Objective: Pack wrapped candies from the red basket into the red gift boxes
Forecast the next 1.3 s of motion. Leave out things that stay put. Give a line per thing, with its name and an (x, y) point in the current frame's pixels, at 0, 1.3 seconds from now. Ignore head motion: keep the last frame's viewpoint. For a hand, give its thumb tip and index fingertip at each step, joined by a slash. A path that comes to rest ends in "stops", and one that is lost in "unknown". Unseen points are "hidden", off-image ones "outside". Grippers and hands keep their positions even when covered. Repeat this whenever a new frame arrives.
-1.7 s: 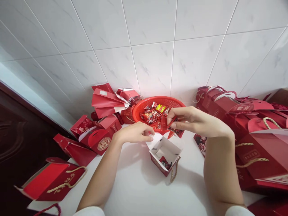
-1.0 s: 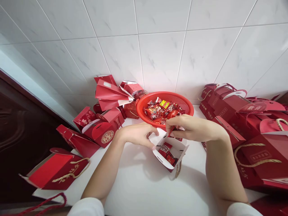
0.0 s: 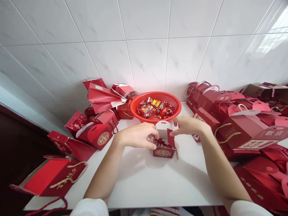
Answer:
right hand: (171, 135)/(173, 127) (172, 144)/(174, 144)

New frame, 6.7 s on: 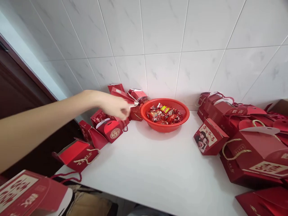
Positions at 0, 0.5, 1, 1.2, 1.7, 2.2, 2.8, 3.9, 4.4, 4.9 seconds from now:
small red gift box with gold lettering and rope handles: (79, 156) (78, 158) (127, 162) (141, 162) (151, 147) (153, 146) (157, 143) (162, 142) stops
left hand: (122, 120)/(122, 121) (81, 152)/(76, 150) (124, 152)/(118, 151) (135, 144)/(140, 133) (141, 136)/(146, 136) (146, 163)/(153, 131) (155, 154)/(151, 134) (155, 121)/(152, 117) (162, 125)/(163, 122) unknown

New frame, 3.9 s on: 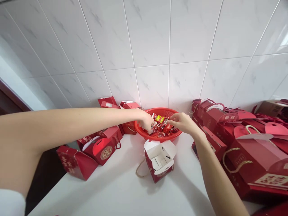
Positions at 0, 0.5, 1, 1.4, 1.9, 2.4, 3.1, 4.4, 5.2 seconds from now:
handful of red and white wrapped candies: hidden hidden hidden hidden (166, 122) (166, 120) (166, 119) (166, 118) (170, 118)
left hand: (150, 136)/(146, 132) (159, 138)/(159, 134) unknown
right hand: (167, 121)/(170, 124) (167, 119)/(167, 122) (163, 123)/(164, 125) (161, 123)/(163, 126) (164, 123)/(165, 121) (166, 120)/(167, 118) (165, 118)/(168, 117) (164, 117)/(164, 116) (167, 117)/(170, 115)

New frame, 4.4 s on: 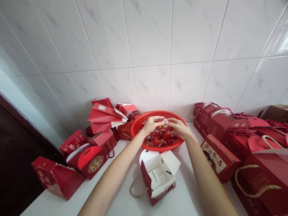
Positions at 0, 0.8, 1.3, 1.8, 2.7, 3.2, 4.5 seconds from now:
handful of red and white wrapped candies: (166, 124) (172, 124) (173, 123) (172, 123) (170, 125) (175, 123) (176, 122)
left hand: (167, 123)/(166, 119) (164, 138)/(165, 137) (162, 148)/(162, 146) (166, 131)/(163, 128) (165, 131)/(163, 128) (168, 121)/(166, 117) (155, 150)/(158, 149)
right hand: (164, 123)/(165, 121) (168, 123)/(171, 120) (168, 122)/(171, 120) (169, 120)/(171, 120) (164, 127)/(168, 124) (169, 123)/(174, 121) (172, 116)/(173, 117)

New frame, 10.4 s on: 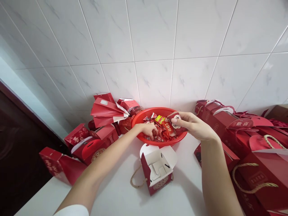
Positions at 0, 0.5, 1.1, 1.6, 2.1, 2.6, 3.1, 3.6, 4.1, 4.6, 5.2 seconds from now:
small red gift box with gold lettering and rope handles: (158, 169) (158, 169) (158, 169) (158, 169) (157, 175) (154, 176) (157, 177) (158, 180) (164, 179) (164, 180) (168, 188)
handful of red and white wrapped candies: (176, 121) (182, 119) (181, 120) (176, 123) (158, 152) (153, 178) hidden hidden hidden hidden hidden
red and white wrapped candy: hidden hidden (152, 125) (158, 148) (151, 179) (151, 179) hidden hidden hidden hidden hidden
left hand: (152, 140)/(157, 137) (152, 143)/(155, 139) (153, 132)/(156, 119) (152, 154)/(159, 138) (135, 168)/(146, 155) (133, 180)/(144, 160) (147, 170)/(153, 151) (155, 179)/(151, 175) (158, 179)/(163, 171) (158, 181)/(164, 168) (171, 193)/(178, 149)
right hand: (171, 120)/(171, 126) (178, 117)/(172, 118) (176, 117)/(173, 121) (171, 123)/(171, 128) (152, 160)/(151, 162) (166, 154)/(168, 151) (162, 198)/(165, 179) (159, 181)/(162, 170) (169, 162)/(171, 160) (183, 172)/(177, 154) (162, 171)/(170, 173)

